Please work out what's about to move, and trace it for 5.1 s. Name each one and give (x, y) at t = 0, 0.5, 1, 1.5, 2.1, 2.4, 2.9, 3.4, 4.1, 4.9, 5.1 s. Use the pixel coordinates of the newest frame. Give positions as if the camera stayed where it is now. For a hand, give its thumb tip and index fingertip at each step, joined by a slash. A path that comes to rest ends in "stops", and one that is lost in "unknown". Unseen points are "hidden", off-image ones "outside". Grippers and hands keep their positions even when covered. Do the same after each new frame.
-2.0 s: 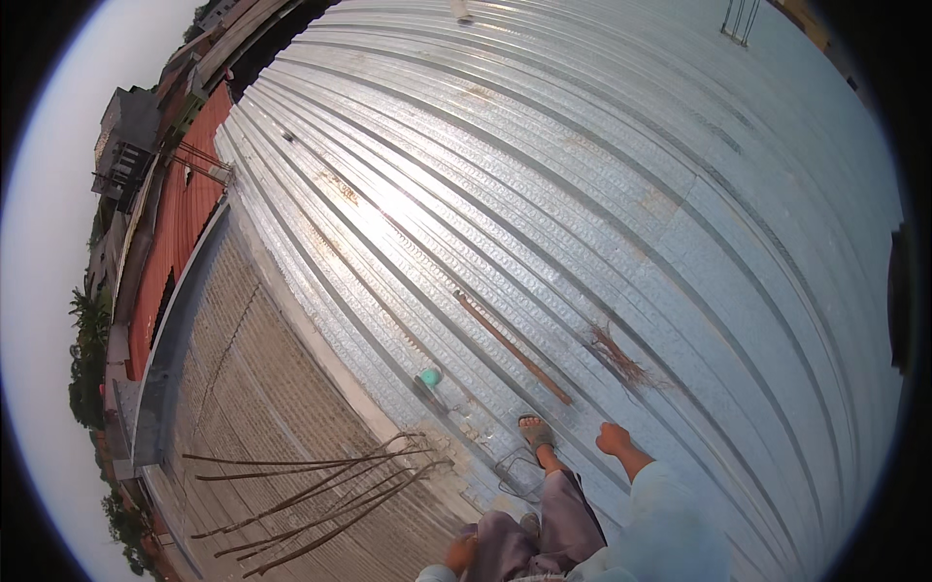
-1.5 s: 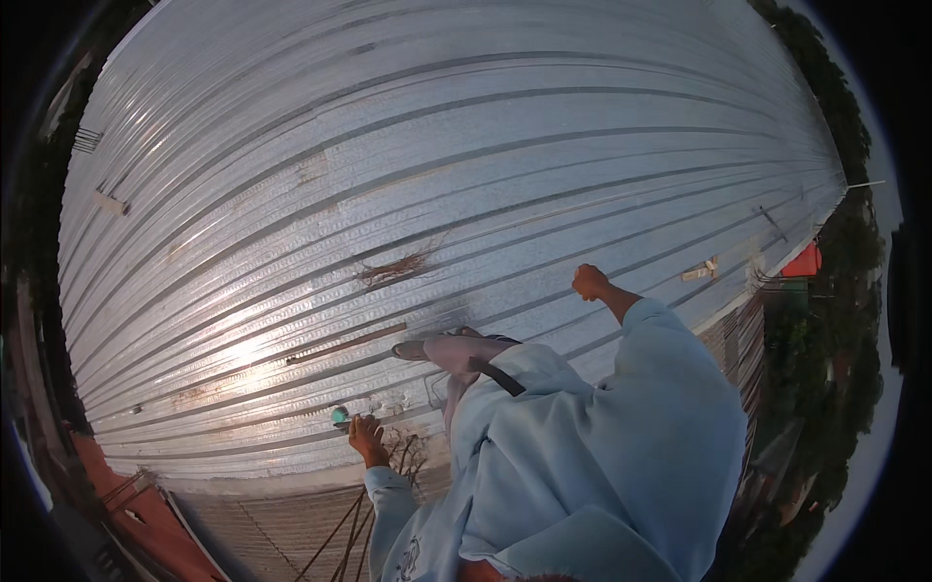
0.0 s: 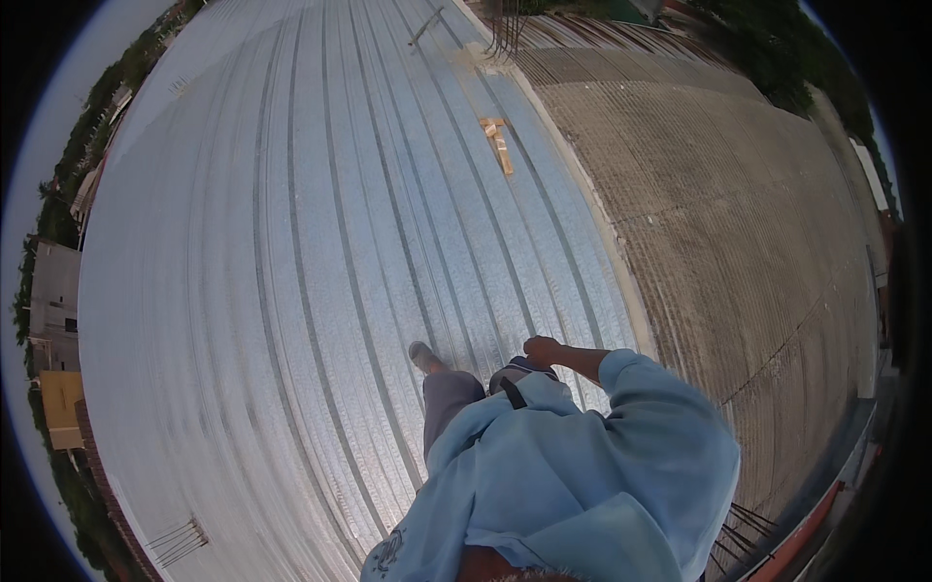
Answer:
left hand: (423, 474)/(423, 472) (304, 376)/(308, 375) (271, 254)/(277, 256) (281, 194)/(279, 198) (238, 99)/(239, 103) (277, 65)/(277, 66) (281, 40)/(281, 45) outside outside outside outside
right hand: (522, 361)/(526, 358) (377, 284)/(379, 282) (411, 204)/(416, 203) (311, 100)/(311, 101) (318, 78)/(322, 78) (329, 43)/(331, 45) (338, 11)/(341, 13) outside outside outside outside

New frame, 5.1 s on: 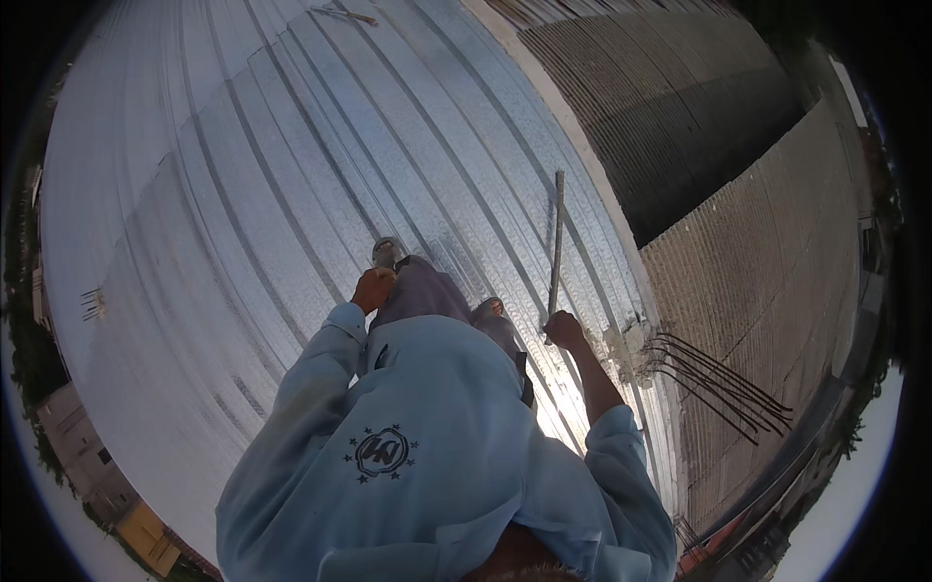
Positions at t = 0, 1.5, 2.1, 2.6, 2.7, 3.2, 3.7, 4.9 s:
rebar bending tool with chrome handle and rusty tip: (347, 15) (347, 15) (336, 20) outside outside (359, 109) (411, 363) hidden
left hand: (384, 280)/(384, 277) (298, 44)/(296, 42) (290, 30)/(289, 31) (298, 24)/(306, 12) (310, 13)/outside (370, 53)/(382, 47) (424, 270)/(438, 277) (630, 478)/(629, 473)
right hand: (539, 332)/(543, 330) (361, 26)/(365, 27) (358, 32)/(360, 32) (350, 17)/(358, 25) (362, 15)/(370, 24) (340, 194)/(354, 201) (446, 311)/(441, 304) (472, 459)/(463, 457)

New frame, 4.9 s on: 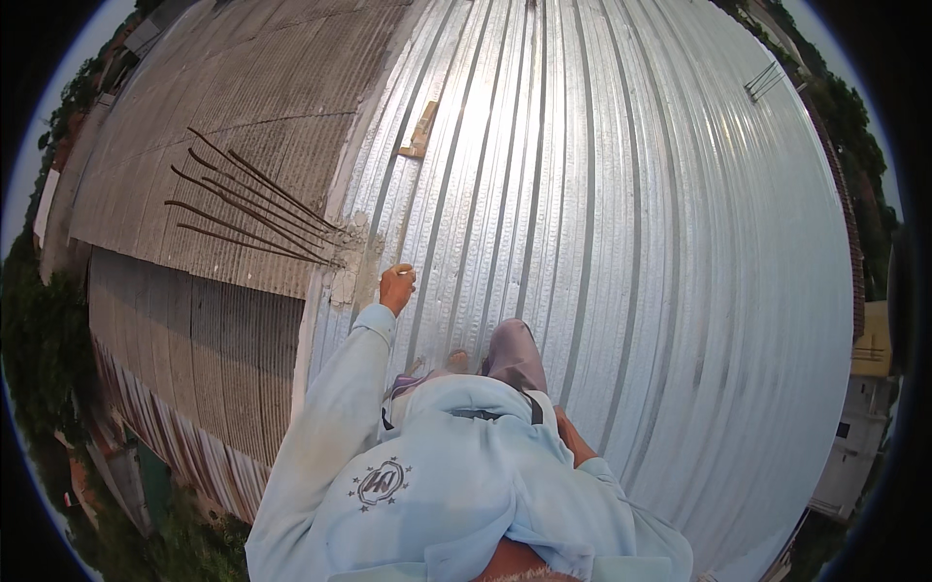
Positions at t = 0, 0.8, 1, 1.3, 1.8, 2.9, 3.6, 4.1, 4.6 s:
rebar bending tool with chrome handle and rusty tip: hidden (555, 168) (561, 134) (564, 84) (547, 29) outside outside outside outside
left hand: (411, 278)/(410, 274) (402, 209)/(400, 215) (440, 117)/(439, 122) (471, 10)/(469, 13) (445, 37)/(446, 41) outside outside stops
right hand: (541, 416)/(546, 419) (560, 190)/(567, 194) (562, 148)/(569, 154) (564, 96)/(568, 102) (550, 36)/(555, 41) outside outside outside outside

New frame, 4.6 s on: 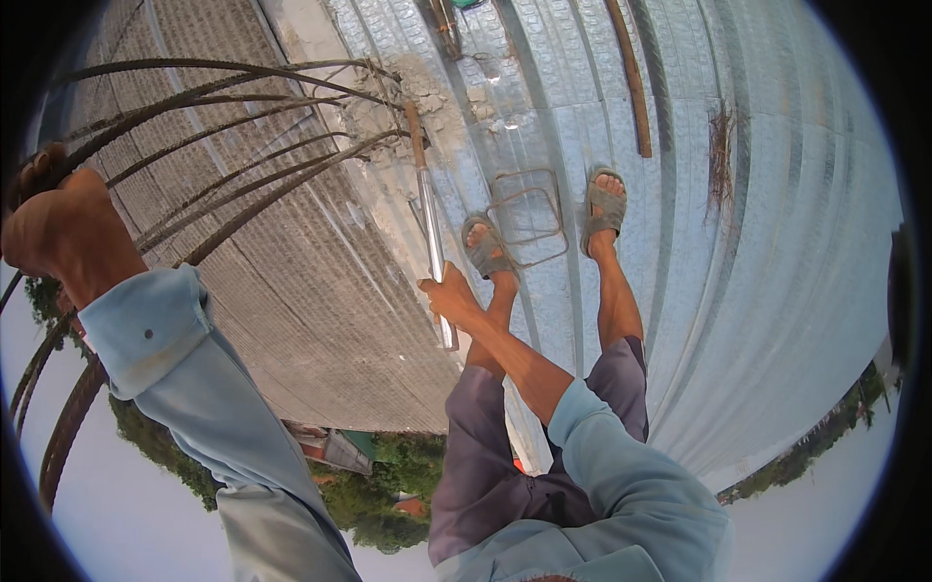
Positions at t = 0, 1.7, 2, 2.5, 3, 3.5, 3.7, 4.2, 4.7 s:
rebar bending tool with chrome handle and rusty tip: (431, 221) (386, 215) (415, 212) (430, 217) (438, 209) (413, 211) (409, 202) (388, 193) (385, 186)
long rusty ribbed rebar rod: (197, 92) (350, 42) (280, 67) (299, 67) (297, 47) (323, 46) (300, 63) (343, 53) (336, 55)
right hand: (421, 282)/(432, 282) (346, 318)/(354, 317) (396, 309)/(394, 307) (423, 320)/(424, 313) (434, 307)/(431, 299) (387, 310)/(394, 315) (371, 302)/(393, 316) (329, 306)/(353, 310) (316, 290)/(336, 292)

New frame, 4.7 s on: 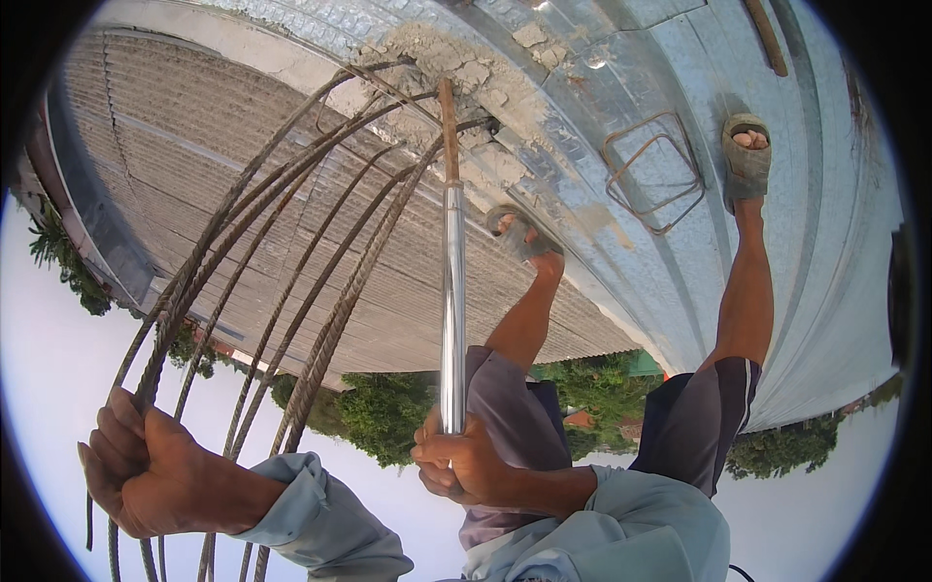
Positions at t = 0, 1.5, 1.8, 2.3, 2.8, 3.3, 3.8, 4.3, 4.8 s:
rebar bending tool with chrome handle and rusty tip: (453, 262) (441, 287) (532, 260) (503, 269) (530, 212) (535, 204) (565, 150) (642, 57) (607, 185)
long rusty ribbed rebar rod: (211, 259) (256, 372) (203, 360) (189, 349) (186, 417) (194, 417) (185, 416) (183, 461) (174, 508)
left hand: (89, 429)/(123, 471) (222, 536)/(265, 545) (128, 455)/(182, 491) (107, 440)/(156, 479) (130, 461)/(187, 490) (141, 502)/(189, 503) (149, 430)/(165, 401) (169, 444)/(170, 418) (140, 529)/(150, 515)
right hand: (415, 453)/(438, 446) (404, 454)/(434, 456) (541, 362)/(544, 355) (520, 391)/(501, 365) (562, 329)/(579, 336) (567, 322)/(585, 327) (610, 308)/(629, 315) (693, 252)/(709, 257) (661, 328)/(675, 326)

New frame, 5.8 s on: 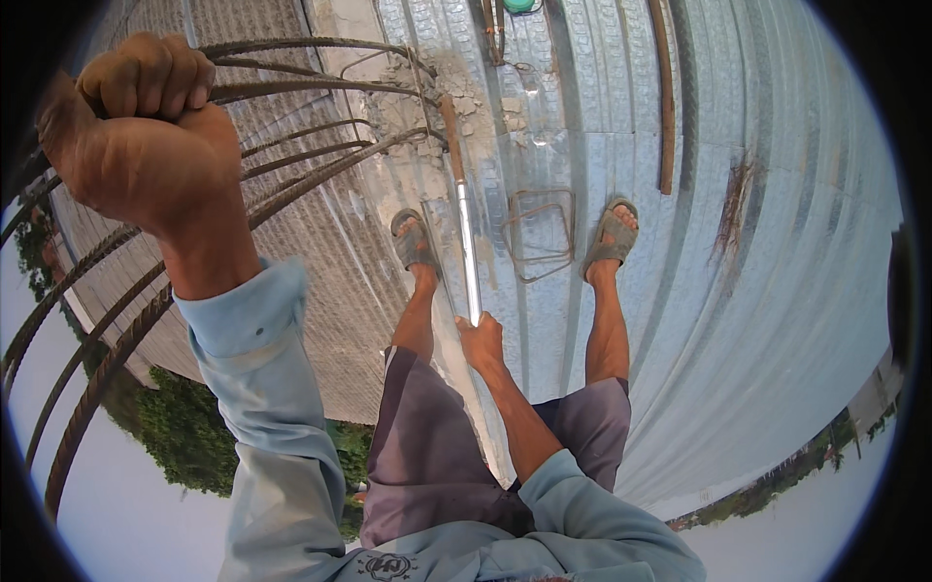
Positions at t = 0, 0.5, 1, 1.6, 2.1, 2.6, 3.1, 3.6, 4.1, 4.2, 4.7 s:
rebar bending tool with chrome handle and rusty tip: (465, 218) (448, 217) (438, 215) (422, 216) (420, 215) (423, 182) (411, 146) (426, 187) (437, 217) (447, 220) (481, 212)
long rusty ribbed rebar rod: (233, 92) (238, 103) (258, 114) (249, 97) (253, 104) (276, 138) (338, 159) (299, 181) (301, 160) (295, 157) (263, 127)
right hand: (458, 319)/(473, 328) (429, 317)/(445, 330) (412, 310)/(420, 316) (380, 320)/(392, 311) (379, 319)/(392, 309) (374, 273)/(394, 282) (336, 243)/(358, 238) (378, 263)/(400, 266) (403, 308)/(418, 307) (419, 313)/(434, 311) (456, 306)/(475, 307)

